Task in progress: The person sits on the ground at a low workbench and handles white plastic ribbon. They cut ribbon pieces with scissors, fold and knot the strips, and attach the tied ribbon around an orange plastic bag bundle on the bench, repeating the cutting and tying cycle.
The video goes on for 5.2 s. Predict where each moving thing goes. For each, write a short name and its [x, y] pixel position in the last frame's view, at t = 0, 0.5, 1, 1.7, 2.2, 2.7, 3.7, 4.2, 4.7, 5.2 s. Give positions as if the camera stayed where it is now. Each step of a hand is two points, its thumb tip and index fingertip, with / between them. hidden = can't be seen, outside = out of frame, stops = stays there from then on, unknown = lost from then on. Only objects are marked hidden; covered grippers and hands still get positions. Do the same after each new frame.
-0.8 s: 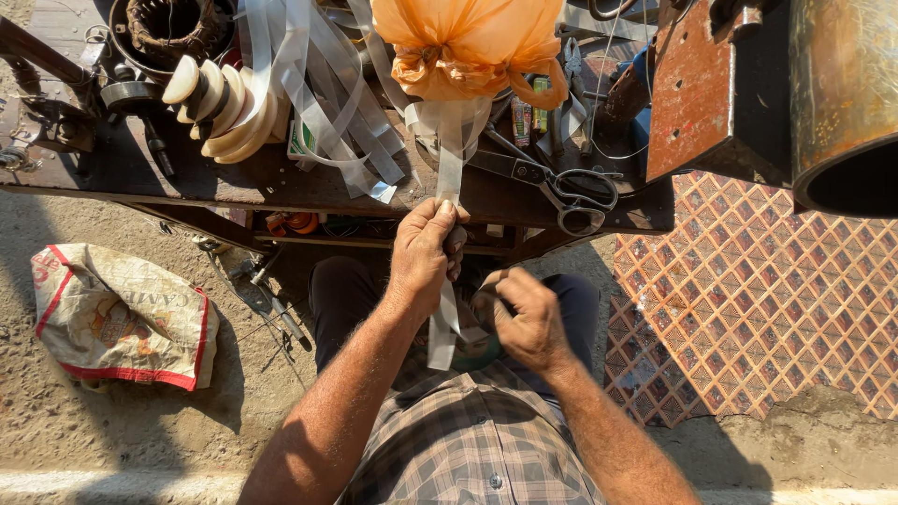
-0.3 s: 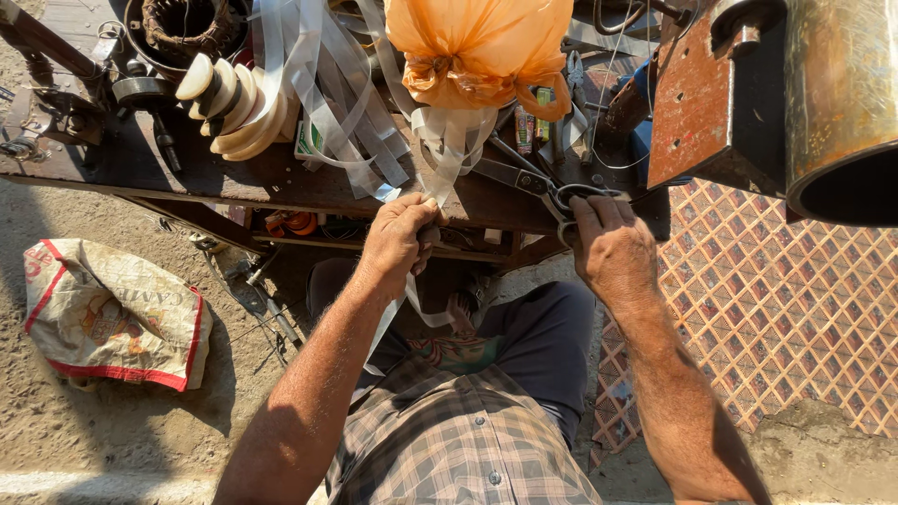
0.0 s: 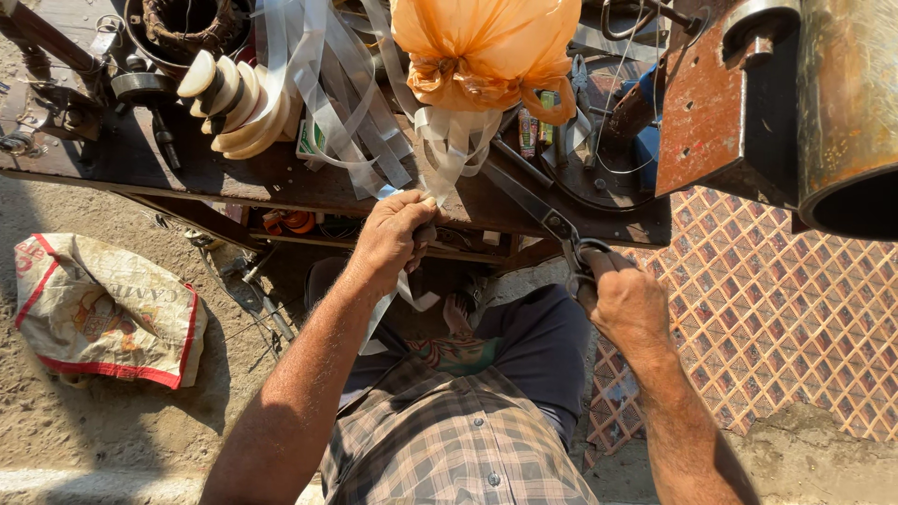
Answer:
large metal scissors: [561, 229] [526, 285] [518, 268] [538, 267] [593, 252] [559, 188] stops
short white plastic ribbon: [401, 278] [396, 274] [393, 272] [362, 248] [348, 250] [324, 254] hidden hidden hidden hidden
long white plastic ribbon: hidden hidden [461, 164] [461, 164] [461, 164] [461, 164] [484, 227] [461, 253] [563, 233] [527, 240]
left hand: [431, 202]/[436, 223] [443, 203]/[451, 228] [443, 200]/[452, 221] [375, 123]/[378, 128] unknown
right hand: [583, 284]/[600, 271] [545, 341]/[543, 332] [536, 323]/[541, 319] [554, 318]/[571, 310] [589, 297]/[610, 299] [552, 238]/[578, 216] [514, 337]/[513, 342] [545, 384]/[547, 383] [549, 321]/[540, 321] [516, 344]/[504, 330]

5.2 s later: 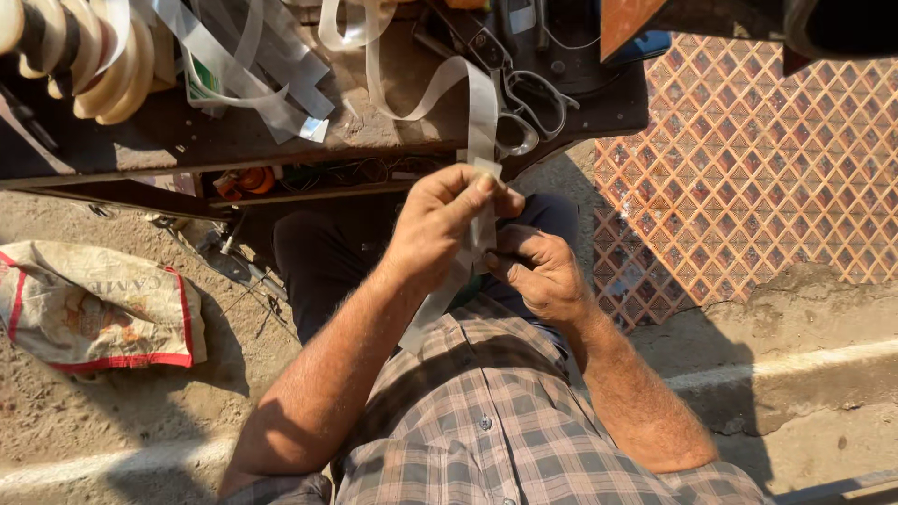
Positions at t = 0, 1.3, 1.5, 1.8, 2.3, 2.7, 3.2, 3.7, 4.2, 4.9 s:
long white plastic ribbon: [481, 147] [456, 185] [472, 222] [452, 213] [450, 205] [489, 197] [468, 200] [456, 200] [484, 196] [442, 183]
left hand: [485, 179]/[501, 188] [426, 30]/[449, 33] [426, 150]/[381, 103] [421, 243]/[402, 220] [482, 235]/[501, 242] [481, 218]/[497, 213] [450, 204]/[480, 216] [452, 205]/[487, 209] [455, 210]/[482, 206] [459, 198]/[472, 196]
right hand: [494, 264]/[478, 251] [472, 278]/[476, 272] [495, 280]/[494, 282] [488, 281]/[490, 280] [494, 298]/[500, 283] [505, 271]/[516, 264] [485, 282]/[509, 272] [483, 280]/[514, 278] [488, 281]/[515, 277] [497, 297]/[522, 295]

